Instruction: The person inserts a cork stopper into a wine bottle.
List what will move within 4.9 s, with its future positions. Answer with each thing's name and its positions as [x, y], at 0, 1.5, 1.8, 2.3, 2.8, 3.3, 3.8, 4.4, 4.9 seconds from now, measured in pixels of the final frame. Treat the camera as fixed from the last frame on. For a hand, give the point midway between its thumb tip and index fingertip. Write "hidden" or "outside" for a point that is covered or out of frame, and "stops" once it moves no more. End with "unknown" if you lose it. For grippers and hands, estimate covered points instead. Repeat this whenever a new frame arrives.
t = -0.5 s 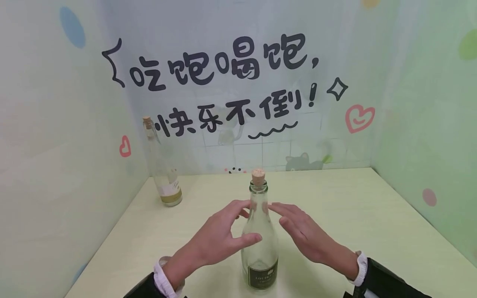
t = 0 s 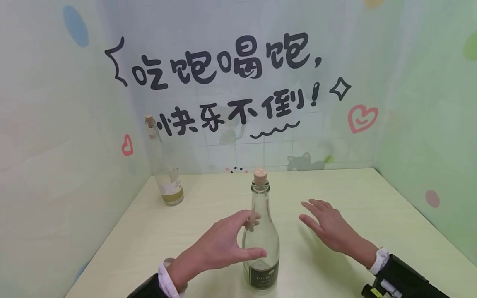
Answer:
corked glass bottle with black label: [261, 236] [231, 208] [222, 199] [208, 183] [201, 171] [200, 165] [200, 162] stops
left hand: [255, 237] [230, 206] [221, 193] [207, 178] [200, 166] [199, 159] [199, 156] stops
right hand: [296, 208] [337, 204] [342, 203] [352, 201] [359, 199] stops

